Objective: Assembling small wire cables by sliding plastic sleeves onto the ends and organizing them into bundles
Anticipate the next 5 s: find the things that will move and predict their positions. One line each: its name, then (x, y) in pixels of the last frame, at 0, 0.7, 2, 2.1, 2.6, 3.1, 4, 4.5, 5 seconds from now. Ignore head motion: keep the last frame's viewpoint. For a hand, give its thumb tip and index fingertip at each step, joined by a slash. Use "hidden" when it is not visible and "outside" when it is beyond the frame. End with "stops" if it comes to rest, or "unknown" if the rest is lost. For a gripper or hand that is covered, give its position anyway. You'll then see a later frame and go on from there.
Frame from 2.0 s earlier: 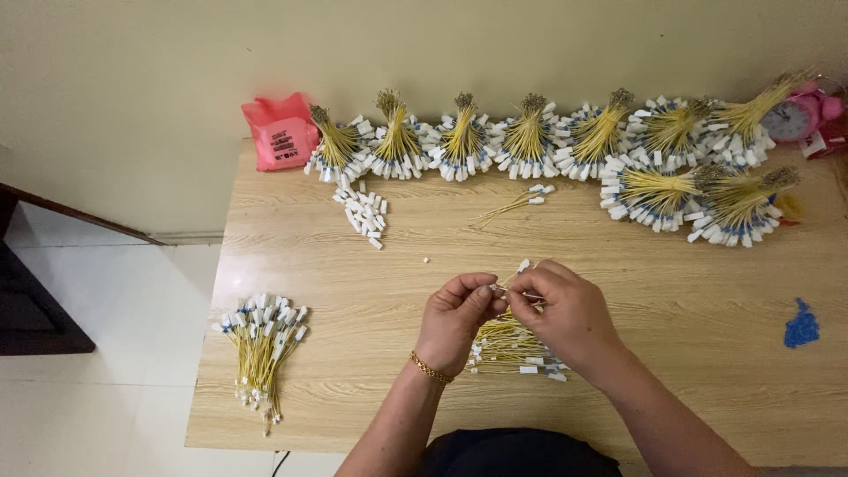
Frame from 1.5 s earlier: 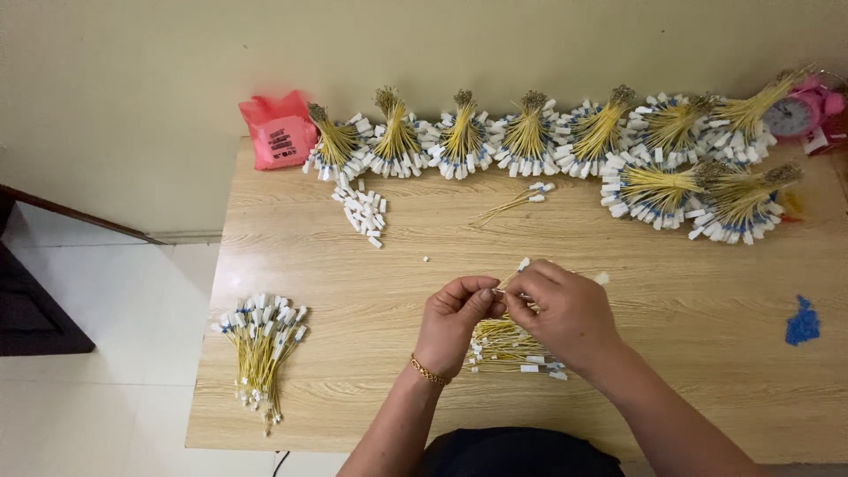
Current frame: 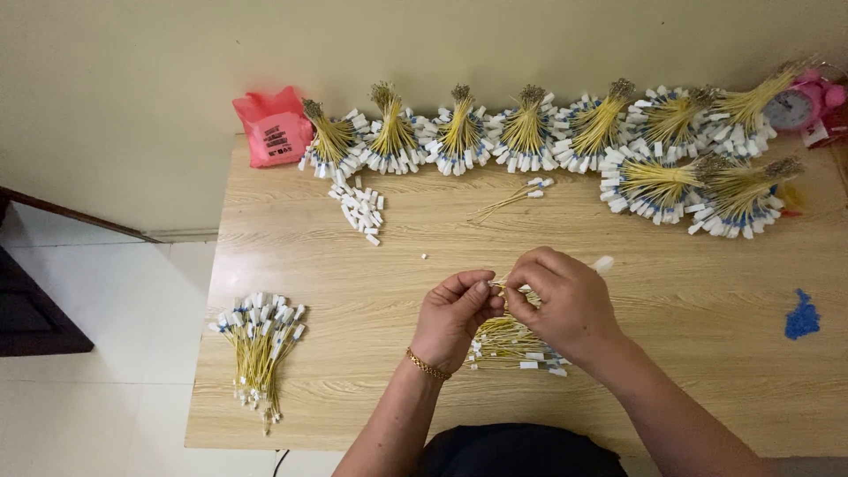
yellow wire cable with white sleeve: (509, 201) (509, 201) (530, 261) (526, 265) (507, 311) (513, 270) (524, 283) (528, 300) (531, 304)
tiny white connector: (424, 256) (424, 256) (424, 256) (424, 256) (424, 256) (424, 256) (483, 278) (491, 292) (496, 292)
left hand: (484, 286)/(490, 276) (488, 286)/(492, 280) (493, 271)/(499, 270) (468, 282)/(473, 283) (482, 311)/(482, 315) (432, 262)/(421, 253) (482, 284)/(479, 276) (486, 296)/(486, 285) (490, 296)/(491, 288)
right hand: (513, 284)/(516, 291) (505, 276)/(506, 276) (565, 252)/(565, 250) (580, 254)/(585, 247) (487, 315)/(485, 315) (500, 274)/(500, 278) (504, 282)/(504, 279) (516, 293)/(511, 298) (520, 291)/(517, 302)

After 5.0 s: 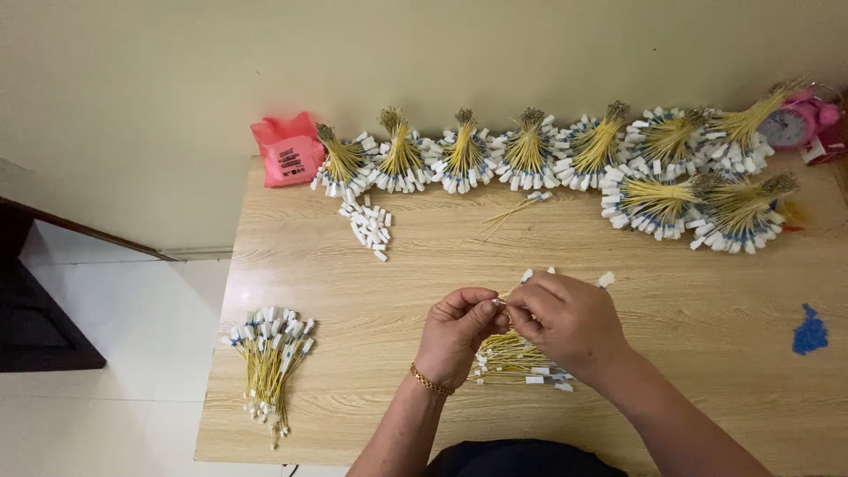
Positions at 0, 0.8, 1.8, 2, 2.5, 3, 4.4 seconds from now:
yellow wire cable with white sleeve: (517, 208) (517, 208) (517, 208) (517, 208) (519, 204) (527, 234) (513, 299)
left hand: (492, 306)/(493, 297) (480, 302)/(484, 294) (492, 304)/(494, 298) (492, 300)/(493, 294) (472, 289)/(472, 284) (507, 245)/(498, 222) (485, 298)/(489, 304)
right hand: (518, 298)/(515, 308) (505, 310)/(506, 313) (511, 300)/(514, 307) (505, 299)/(511, 301) (553, 190)/(545, 183) (542, 233)/(539, 224) (503, 297)/(504, 301)

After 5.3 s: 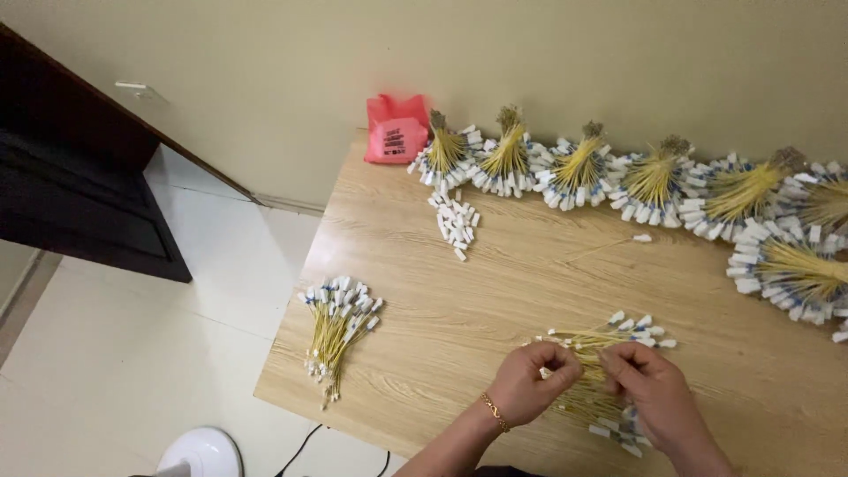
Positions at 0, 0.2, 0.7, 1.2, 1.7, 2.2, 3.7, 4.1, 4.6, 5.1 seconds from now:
yellow wire cable with white sleeve: (615, 358) (627, 351) (643, 338) (651, 313) (655, 308) (657, 315) (685, 378) (682, 385) (673, 390) (669, 389)
pink plastic bag: (396, 130) (396, 130) (396, 130) (413, 127) (412, 125) (408, 130) (398, 135) stops
left hand: (576, 367)/(574, 372) (513, 283)/(515, 269) (395, 129)/(394, 109) (399, 125)/(397, 138) (416, 136)/(405, 133) (393, 132)/(401, 123) (590, 351)/(589, 337) (586, 345)/(594, 328) (588, 344)/(604, 329) (585, 341)/(601, 338)
right hand: (605, 357)/(602, 364) (624, 352)/(620, 363) (638, 344)/(632, 349) (643, 336)/(639, 339) (645, 333)/(643, 337) (645, 338)/(642, 344) (632, 364)/(629, 357) (635, 366)/(635, 363) (633, 374)/(632, 374) (638, 361)/(635, 373)

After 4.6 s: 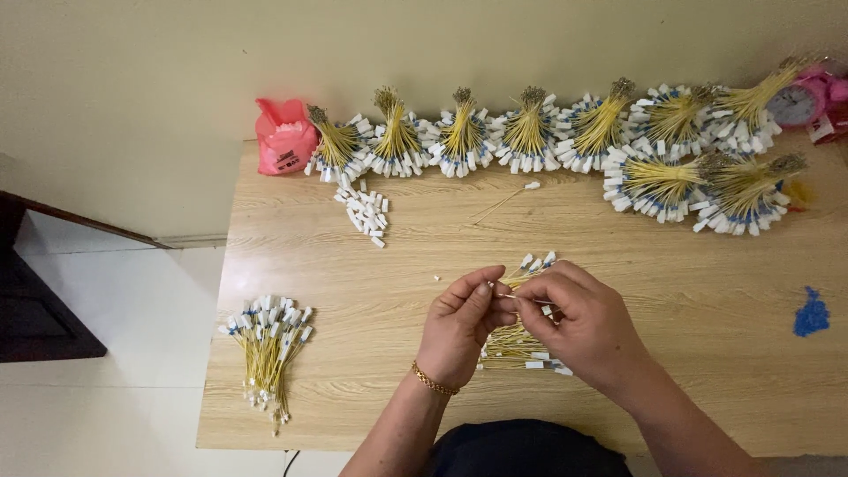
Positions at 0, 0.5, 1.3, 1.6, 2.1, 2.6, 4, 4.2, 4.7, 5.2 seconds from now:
yellow wire cable with white sleeve: (538, 302) (536, 301) (539, 305) (540, 307) (549, 313) (562, 328) (497, 268) (508, 253) (518, 243) hidden
yellow wire cable with white sleeve: (505, 200) (505, 200) (505, 200) (505, 200) (505, 200) (505, 200) (505, 200) (505, 200) (506, 193) (524, 217)
tiny white connector: (490, 284) (493, 286) (503, 292) (504, 294) (507, 295) (516, 315) (477, 266) (490, 252) hidden hidden
left hand: (489, 288)/(500, 271) (484, 286)/(498, 280) (493, 291)/(507, 285) (494, 294)/(508, 288) (496, 297)/(502, 286) (506, 317)/(513, 303) (472, 270)/(471, 263) (485, 256)/(484, 251) (496, 254)/(499, 249) (522, 206)/(520, 198)
right hand: (522, 302)/(520, 302) (522, 288)/(520, 300) (527, 284)/(522, 295) (517, 291)/(514, 295) (528, 305)/(531, 311) (545, 319)/(555, 336) (480, 261)/(482, 262) (496, 247)/(498, 247) (522, 167)/(523, 164) (533, 198)/(529, 187)

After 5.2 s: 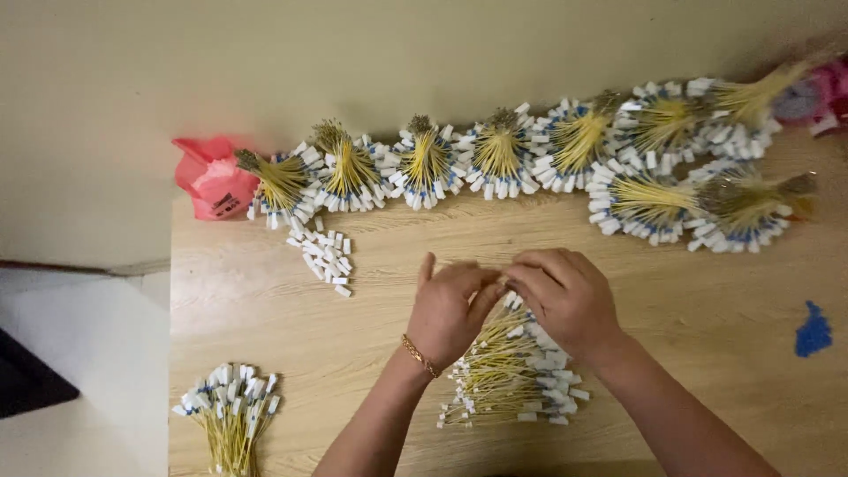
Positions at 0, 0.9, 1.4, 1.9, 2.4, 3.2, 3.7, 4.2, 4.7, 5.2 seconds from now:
yellow wire cable with white sleeve: (505, 277) (502, 393) (497, 390) (498, 372) (502, 351) (514, 399) (521, 400) (520, 399) (518, 393) (512, 377)
tiny white connector: (414, 327) (414, 327) (414, 327) (414, 327) (425, 341) (456, 379) (476, 416) (477, 412) (478, 403) (471, 378)
left hand: (502, 288)/(498, 272) (468, 418)/(464, 416) (469, 414)/(463, 415) (463, 404)/(458, 398) (416, 325)/(412, 323) (451, 388)/(450, 378) (466, 422)/(473, 407) (467, 419)/(471, 406) (469, 408)/(475, 397) (463, 386)/(469, 376)
right hand: (514, 276)/(508, 266) (477, 422)/(472, 412) (477, 409)/(476, 411) (475, 387)/(473, 389) (477, 365)/(476, 357) (487, 442)/(490, 446) (496, 467)/(499, 476) (499, 457)/(499, 469) (497, 444)/(496, 452) (491, 440)/(481, 434)

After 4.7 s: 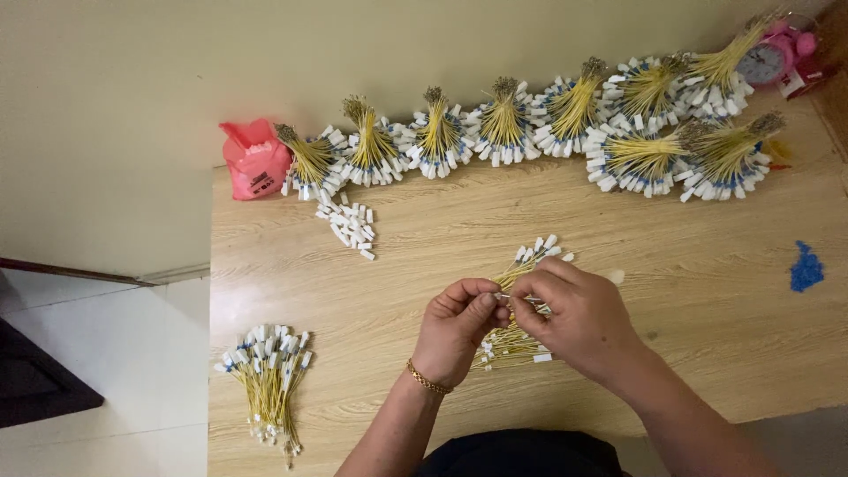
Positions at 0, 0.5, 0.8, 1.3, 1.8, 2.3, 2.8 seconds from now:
yellow wire cable with white sleeve: (533, 301) (527, 285) (525, 289) (530, 288) (531, 292) (523, 294) (517, 275)
tiny white connector: (498, 295) (491, 279) (491, 278) (494, 283) (498, 286) (495, 288) hidden
left hand: (491, 297)/(495, 289) (485, 282)/(490, 275) (484, 280)/(489, 273) (488, 285)/(491, 277) (492, 288)/(495, 282) (490, 293)/(494, 288) (469, 295)/(468, 290)
right hand: (517, 297)/(516, 299) (512, 285)/(504, 283) (510, 291)/(508, 289) (514, 281)/(521, 290) (513, 282)/(520, 293) (505, 287)/(513, 293) (562, 282)/(565, 260)

